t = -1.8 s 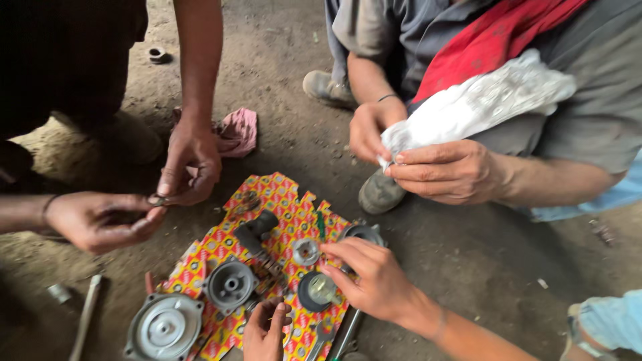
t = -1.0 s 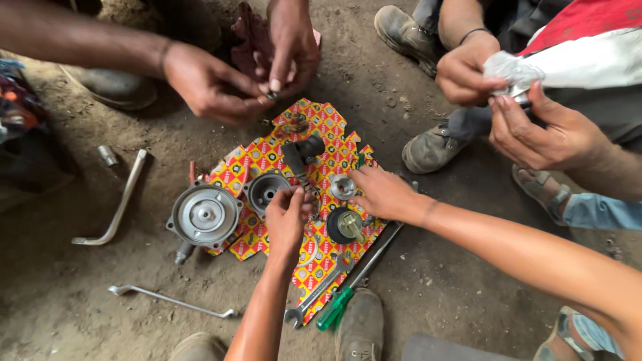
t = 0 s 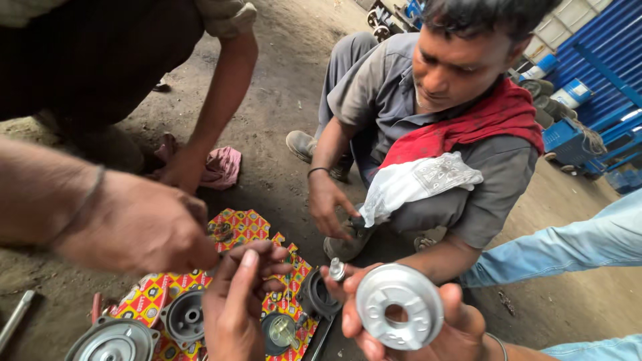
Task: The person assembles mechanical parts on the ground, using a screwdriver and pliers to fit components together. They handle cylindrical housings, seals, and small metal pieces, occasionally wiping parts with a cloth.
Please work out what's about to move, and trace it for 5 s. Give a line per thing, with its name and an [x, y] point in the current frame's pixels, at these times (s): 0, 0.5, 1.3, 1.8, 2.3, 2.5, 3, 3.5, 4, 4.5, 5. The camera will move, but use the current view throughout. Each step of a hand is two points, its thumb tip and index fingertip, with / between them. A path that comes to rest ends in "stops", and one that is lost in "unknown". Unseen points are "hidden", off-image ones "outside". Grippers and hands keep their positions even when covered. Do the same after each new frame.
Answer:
round silver piston disc: [399, 307] [322, 345] [340, 336] [341, 337] [321, 331] [299, 321] [287, 309] [322, 319] [307, 316] outside outside
small flanged metal valve sleeve: [337, 270] [337, 270] [337, 270] [337, 270] [337, 270] [337, 270] [371, 227] [374, 316] [348, 264] hidden hidden
left hand: [247, 258]/[265, 243] [280, 295]/[331, 254] [316, 291]/[359, 252] [316, 290]/[360, 256] [293, 290]/[337, 259] [269, 288]/[305, 259] [255, 281]/[291, 253] [287, 280]/[331, 255] [273, 288]/[311, 276] [250, 350]/[275, 335] [225, 358]/[251, 337]
right hand: [460, 290]/[348, 284] outside/[336, 283] outside/[346, 280] outside/[345, 287] outside/[333, 295] [379, 213]/[378, 189] [369, 237]/[357, 223] [399, 321]/[375, 300] [369, 256]/[354, 248] [229, 215]/[227, 209] [221, 216]/[218, 206]

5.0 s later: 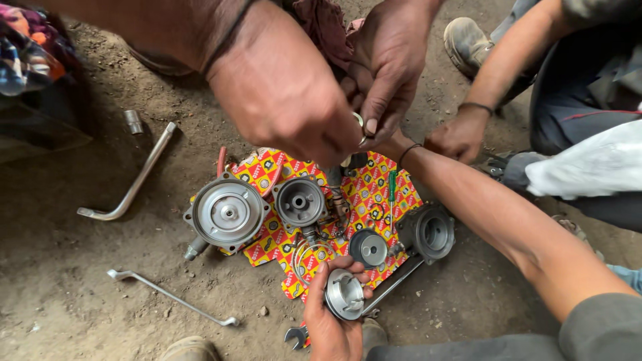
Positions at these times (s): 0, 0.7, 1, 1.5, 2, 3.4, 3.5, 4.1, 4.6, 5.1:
round silver piston disc: [345, 294] [334, 286] [331, 285] [330, 284] [332, 278] outside outside outside [483, 348] [488, 354]
small flanged metal valve sleeve: hidden hidden hidden hidden [406, 120] [501, 241] [499, 238] [504, 239] [502, 242] [495, 242]
left hand: [317, 268]/[345, 260] [306, 262]/[334, 254] [303, 260]/[332, 251] [301, 259]/[329, 250] [304, 251]/[334, 244] [514, 360]/[504, 253] [507, 358]/[523, 270] [505, 354]/[508, 267] [490, 337]/[492, 250] [497, 349]/[504, 257]
right hand: [345, 119]/[345, 106] [356, 116]/[343, 100] [353, 116]/[339, 115] [345, 117]/[342, 114] [423, 125]/[414, 117] [542, 259]/[516, 234] [542, 254]/[517, 230] [549, 254]/[524, 232] [545, 257]/[516, 234] [534, 258]/[509, 235]

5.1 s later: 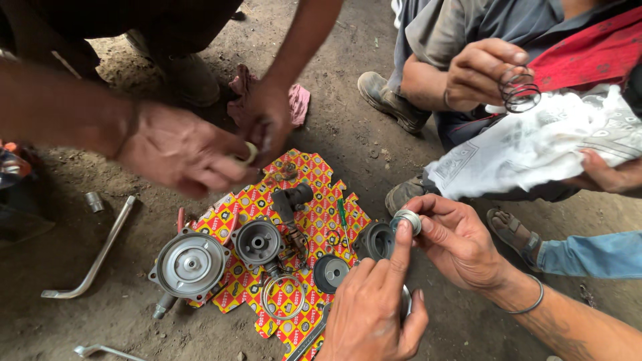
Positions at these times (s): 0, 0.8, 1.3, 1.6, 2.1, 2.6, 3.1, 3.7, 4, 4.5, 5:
round silver piston disc: [405, 302] [398, 305] [409, 320] [384, 304] [351, 281] [350, 289] [346, 291] [344, 289] [345, 288] [342, 289] [339, 279]
small flanged metal valve sleeve: [406, 223] [408, 225] [407, 225] [411, 215] [410, 229] [363, 289] [355, 290] [349, 288] [349, 286] [348, 287] [339, 279]
left hand: [416, 300]/[395, 223] [416, 302]/[396, 232] [423, 308]/[415, 245] [402, 295]/[393, 233] [334, 242]/[366, 222] [324, 246]/[369, 224] [321, 249]/[363, 226] [320, 250]/[362, 229] [319, 248]/[363, 226] [318, 250]/[360, 229] [310, 242]/[350, 221]
right hand: [425, 223]/[408, 212] [429, 225]/[414, 213] [428, 223]/[411, 211] [434, 215]/[417, 207] [431, 231]/[421, 218] [384, 313]/[379, 291] [375, 313]/[360, 284] [365, 311]/[357, 287] [373, 310]/[356, 283] [368, 309]/[356, 287] [358, 275]/[355, 246]

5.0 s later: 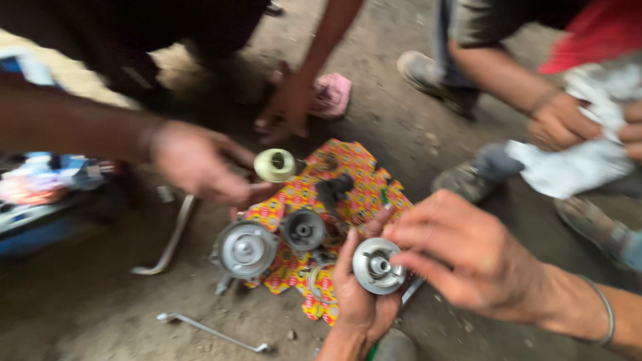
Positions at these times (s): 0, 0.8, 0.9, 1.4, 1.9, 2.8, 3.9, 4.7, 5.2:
round silver piston disc: [379, 266] [344, 263] [342, 262] [325, 259] [346, 259] [277, 267] [356, 263] [355, 265] [356, 259]
small flanged metal valve sleeve: [379, 266] [344, 262] [342, 262] [326, 259] [347, 259] [278, 267] [359, 264] [358, 265] [361, 258]
cream plastic stepped plunger: [275, 165] [324, 144] [361, 142] [441, 211] [458, 240] [401, 205] [447, 271] [423, 264] [416, 263]
black coil spring: [364, 217] [364, 217] [364, 217] [364, 217] [364, 217] [364, 217] [377, 268] [365, 270] [368, 262]
left hand: [350, 229]/[390, 209] [312, 231]/[348, 205] [312, 231]/[348, 204] [295, 227]/[330, 199] [317, 227]/[354, 202] [239, 237]/[273, 203] [325, 226]/[365, 202] [323, 229]/[362, 205] [327, 225]/[366, 201]
right hand: [396, 261]/[392, 232] [339, 167]/[315, 128] [376, 164]/[351, 117] [439, 235]/[416, 198] [456, 257]/[433, 231] [385, 222]/[391, 205] [411, 291]/[398, 246] [400, 303]/[383, 227] [436, 285]/[403, 247]

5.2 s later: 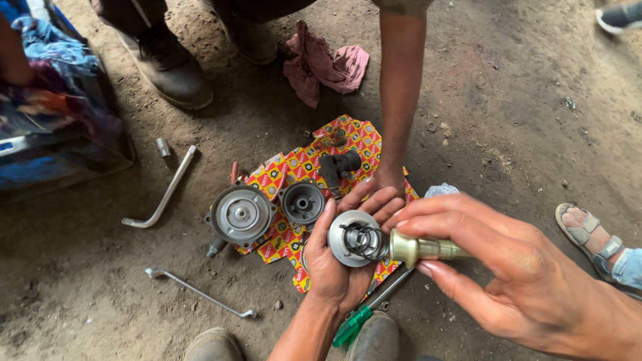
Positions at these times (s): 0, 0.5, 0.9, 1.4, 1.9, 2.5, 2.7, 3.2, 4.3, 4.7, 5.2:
round silver piston disc: [353, 238] [367, 241] [372, 241] [380, 237] [384, 237] [395, 249] [391, 251] [401, 266] [384, 253] [357, 238] [265, 218]
small flanged metal valve sleeve: [358, 238] [372, 240] [380, 241] [389, 236] [394, 234] [409, 249] [407, 251] [412, 267] hidden hidden hidden
cream plastic stepped plunger: [421, 248] [408, 249] [413, 248] [433, 232] [446, 227] [452, 253] [442, 257] [437, 270] [421, 256] [386, 234] [283, 207]
black coil spring: [367, 242] [377, 244] [383, 244] [392, 237] [398, 237] [409, 253] [409, 255] [412, 269] hidden hidden hidden
left hand: [328, 199]/[371, 180] [342, 201]/[385, 184] [347, 201]/[393, 184] [357, 200]/[401, 181] [359, 198]/[406, 181] [372, 209]/[423, 195] [362, 211]/[410, 200] [371, 217]/[424, 205] [404, 253]/[411, 219] [364, 230]/[368, 208] [260, 211]/[260, 180]
right hand: [436, 272]/[409, 229] [424, 276]/[402, 241] [427, 274]/[403, 243] [446, 247]/[425, 215] [481, 253]/[459, 188] [428, 188]/[403, 195] [408, 210]/[386, 214] [405, 219]/[392, 241] [399, 174]/[378, 169] [398, 150]/[372, 164] [386, 159]/[378, 163]

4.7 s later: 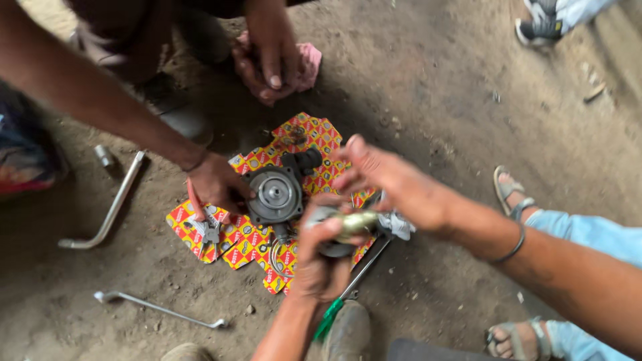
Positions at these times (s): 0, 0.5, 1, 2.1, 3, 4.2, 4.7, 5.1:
round silver piston disc: [328, 231] [237, 220] [229, 237] [265, 222] [240, 234] [336, 236] [364, 238] [350, 260]
cream plastic stepped plunger: [354, 224] [254, 207] [249, 217] [278, 212] [252, 224] [364, 232] [392, 240] [373, 263]
black coil spring: hidden hidden hidden [259, 224] [233, 234] [342, 235] [371, 238] [355, 260]
left hand: [334, 222]/[336, 201] [232, 213]/[228, 183] [224, 232]/[223, 195] [225, 196]/[259, 178] [195, 212]/[232, 191] [305, 201]/[346, 186] [299, 212]/[291, 212] [302, 286]/[301, 276]
right hand: [360, 145]/[336, 160] [348, 154]/[341, 158] [284, 149]/[268, 127] [296, 230]/[277, 191] [227, 126]/[209, 94] [349, 266]/[339, 193] [369, 269]/[371, 204] [348, 284]/[362, 230]

